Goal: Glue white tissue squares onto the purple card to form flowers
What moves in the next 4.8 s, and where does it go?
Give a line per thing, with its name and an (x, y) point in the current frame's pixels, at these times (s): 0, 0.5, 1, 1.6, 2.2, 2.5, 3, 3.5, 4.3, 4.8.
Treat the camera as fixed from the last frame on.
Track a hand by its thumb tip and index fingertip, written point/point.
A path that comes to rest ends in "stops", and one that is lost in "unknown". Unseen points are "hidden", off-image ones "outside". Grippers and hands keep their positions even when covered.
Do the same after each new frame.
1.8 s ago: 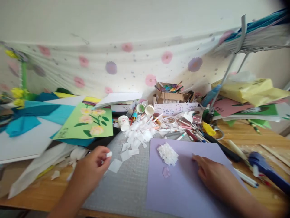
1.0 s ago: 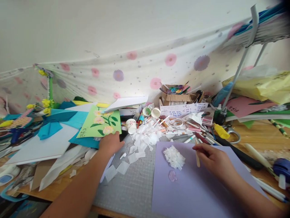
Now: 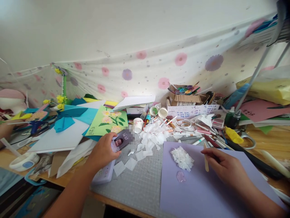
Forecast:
wooden craft stick: (206, 160) (205, 160) (206, 158) (204, 157) (205, 154) stops
smartphone: (122, 140) (124, 142) (111, 152) (118, 146) (115, 148) (119, 147) (121, 146) (122, 145) (121, 145) (119, 146)
left hand: (118, 150)/(116, 137) (121, 151)/(118, 140) (99, 150)/(108, 151) (110, 143)/(118, 138) (101, 152)/(110, 153) (107, 148)/(115, 143) (111, 146)/(116, 143) (113, 150)/(122, 148) (112, 148)/(120, 146) (116, 154)/(117, 141)

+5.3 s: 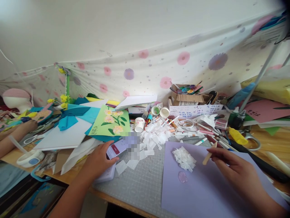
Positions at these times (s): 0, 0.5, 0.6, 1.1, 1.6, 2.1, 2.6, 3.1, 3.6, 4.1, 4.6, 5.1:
wooden craft stick: (209, 154) (210, 154) (210, 153) (209, 154) (206, 155) (207, 155) (206, 155) (205, 155) (206, 155) (205, 155) (203, 155) (212, 156)
lavender plastic case: (106, 172) (104, 168) (105, 168) (109, 167) stops
left hand: (116, 154)/(112, 141) (102, 177)/(105, 151) (103, 177)/(106, 149) (110, 173)/(108, 147) (114, 166)/(114, 152) (110, 156)/(111, 147) (111, 144)/(117, 142) (122, 140)/(127, 139) (117, 137)/(124, 135) (118, 147)/(126, 150) (149, 163)/(152, 168) (189, 198)/(185, 208)

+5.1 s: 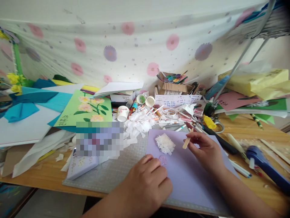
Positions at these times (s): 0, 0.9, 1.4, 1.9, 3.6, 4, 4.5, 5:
wooden craft stick: (188, 140) (180, 166) (203, 122) hidden (183, 133) (181, 129) (175, 130) (170, 136)
white tissue square: hidden hidden hidden hidden hidden (129, 129) (154, 145) (158, 150)
left hand: (165, 180)/(161, 189) (194, 214)/(191, 213) (182, 194)/(182, 199) (174, 148)/(176, 135) unknown
right hand: (186, 141)/(186, 136) (179, 168)/(173, 174) (211, 120)/(210, 124) (173, 145)/(167, 153) (187, 125)/(182, 132) (183, 124)/(178, 129) (178, 126)/(178, 129) (171, 135)/(170, 136)

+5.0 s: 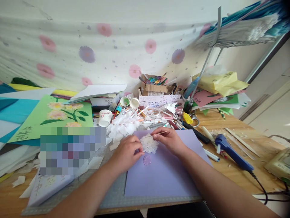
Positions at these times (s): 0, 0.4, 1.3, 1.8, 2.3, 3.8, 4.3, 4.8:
wooden craft stick: (153, 136) (150, 140) (149, 143) (156, 139) (152, 145) (151, 142) (146, 145) (147, 143)
white tissue square: hidden hidden hidden (116, 146) (117, 144) (145, 154) stops
left hand: (142, 152)/(142, 153) (143, 153)/(144, 156) (143, 153)/(144, 155) (119, 134)/(120, 135) (115, 145)/(116, 144) (143, 158)/(141, 160) (141, 156)/(141, 158) (143, 154)/(142, 154)
right hand: (153, 135)/(153, 136) (148, 137)/(153, 146) (145, 140)/(151, 147) (155, 131)/(156, 140) (148, 143)/(154, 151) (150, 136)/(153, 145) (142, 141)/(148, 150) (144, 140)/(149, 148)

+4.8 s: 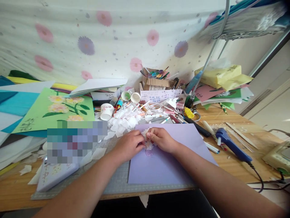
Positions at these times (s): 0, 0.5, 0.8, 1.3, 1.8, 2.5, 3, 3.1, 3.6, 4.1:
wooden craft stick: (149, 135) (150, 135) (150, 134) (155, 134) (158, 131) (155, 133) hidden hidden hidden hidden
white tissue square: hidden hidden hidden (99, 154) (136, 139) (137, 157) (142, 156) (143, 156) (144, 156) (144, 154)
left hand: (144, 146)/(143, 146) (144, 145)/(144, 146) (131, 136)/(132, 135) (96, 155)/(103, 153) (135, 139)/(135, 140) (140, 150)/(139, 151) (144, 149)/(143, 152) (145, 148)/(143, 151) (148, 147)/(146, 151) (148, 147)/(144, 148)
right hand: (146, 131)/(150, 140) (145, 133)/(151, 142) (147, 132)/(152, 141) (156, 125)/(157, 134) (156, 127)/(155, 135) (155, 131)/(156, 139) (149, 140)/(153, 149) (147, 144)/(151, 152) (143, 146)/(147, 152) (142, 145)/(148, 151)

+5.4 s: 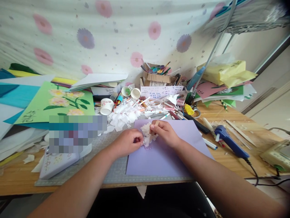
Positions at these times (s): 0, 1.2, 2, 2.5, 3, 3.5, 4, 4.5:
wooden craft stick: (153, 128) (152, 129) (150, 130) stops
white tissue square: hidden (122, 125) (134, 134) (143, 144) (145, 143) (146, 141) (143, 141) (143, 141)
left hand: (141, 143)/(142, 145) (124, 128)/(122, 125) (133, 135)/(130, 138) (141, 148)/(139, 151) (142, 146)/(141, 147) (140, 144)/(142, 146) (116, 123)/(118, 123) (115, 132)/(118, 133)
right hand: (149, 126)/(153, 135) (152, 122)/(153, 131) (143, 132)/(147, 140) (147, 128)/(151, 137) (141, 133)/(147, 141) (144, 128)/(151, 137) stops

